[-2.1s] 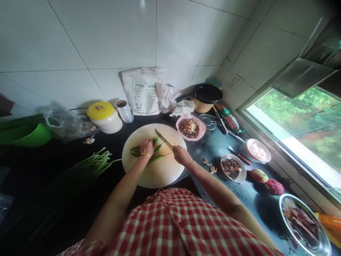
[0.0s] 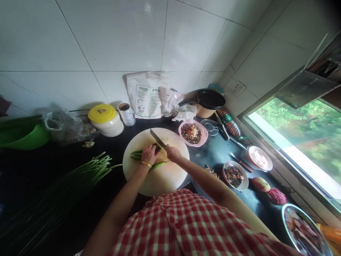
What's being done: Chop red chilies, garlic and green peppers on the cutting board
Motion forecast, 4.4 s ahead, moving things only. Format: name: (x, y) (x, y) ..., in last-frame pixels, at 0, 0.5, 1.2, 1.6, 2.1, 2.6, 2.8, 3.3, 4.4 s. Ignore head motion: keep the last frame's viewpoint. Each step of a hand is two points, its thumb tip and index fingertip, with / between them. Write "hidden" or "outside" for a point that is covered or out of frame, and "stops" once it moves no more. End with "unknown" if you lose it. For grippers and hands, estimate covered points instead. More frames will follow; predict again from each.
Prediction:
steel cleaver: (158, 139) (171, 153) (169, 150) (207, 164) (237, 179) (208, 168) (186, 162) (166, 159) (178, 158)
bunch of green peppers: (145, 154) (145, 151) (145, 151) (145, 151) (145, 151) (145, 151) (147, 151) (151, 164) (147, 168)
green pepper stem ends: (164, 141) (164, 141) (164, 141) (170, 148) (189, 157) (208, 166) stops
left hand: (159, 151)/(158, 147) (161, 160)/(161, 158) (162, 156)/(162, 153) (174, 149)/(171, 143) (193, 157)/(193, 157) (179, 146)/(179, 144) (157, 150)/(154, 144) (162, 171)/(160, 159) (159, 170)/(158, 164)
right hand: (169, 152)/(167, 149) (180, 167)/(178, 165) (178, 164)/(176, 161) (213, 182)/(211, 183) (239, 198)/(236, 200) (215, 186)/(212, 187) (196, 178)/(193, 178) (179, 173)/(175, 170) (191, 175)/(185, 171)

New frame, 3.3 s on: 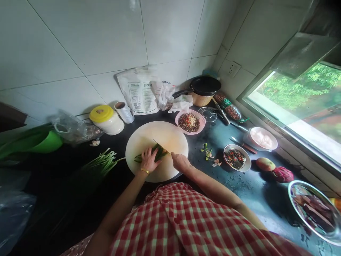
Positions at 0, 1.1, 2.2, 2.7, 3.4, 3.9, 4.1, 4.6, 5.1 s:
steel cleaver: (163, 148) (175, 146) (155, 145) (154, 146) (154, 148) (154, 148) (151, 148) (152, 147) (147, 149)
right hand: (176, 159)/(173, 157) (187, 160)/(181, 157) (168, 156)/(164, 152) (166, 156)/(162, 151) (170, 160)/(165, 155) (169, 160)/(164, 155) (165, 157)/(160, 153) (166, 156)/(162, 152) (162, 157)/(158, 154)

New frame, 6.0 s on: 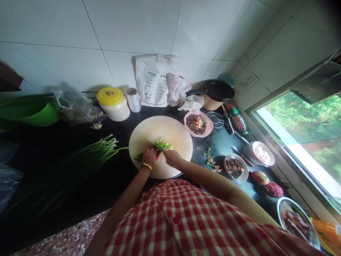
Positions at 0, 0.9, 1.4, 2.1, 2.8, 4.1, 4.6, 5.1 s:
bunch of green peppers: (152, 151) (152, 151) (154, 151) (156, 151) (157, 149) stops
left hand: (160, 153)/(159, 150) (159, 153)/(157, 151) (156, 159)/(154, 152) (156, 157)/(155, 153) (155, 158)/(156, 152) (154, 155)/(154, 153) stops

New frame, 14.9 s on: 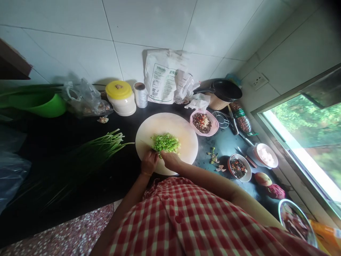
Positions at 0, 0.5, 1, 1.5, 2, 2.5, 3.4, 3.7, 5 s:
left hand: (157, 155)/(158, 153) (157, 155)/(157, 154) (156, 157)/(158, 155) (156, 156)/(157, 155) (155, 156)/(157, 155) (155, 159)/(157, 156) (155, 159)/(156, 157) (154, 159)/(155, 158) (152, 161)/(154, 158)
right hand: (167, 160)/(163, 156) (167, 160)/(162, 156) (169, 163)/(165, 159) (168, 162)/(163, 158) (168, 163)/(163, 158) (169, 164)/(164, 160) (166, 163)/(162, 158) (166, 164)/(161, 160) (166, 167)/(161, 162)

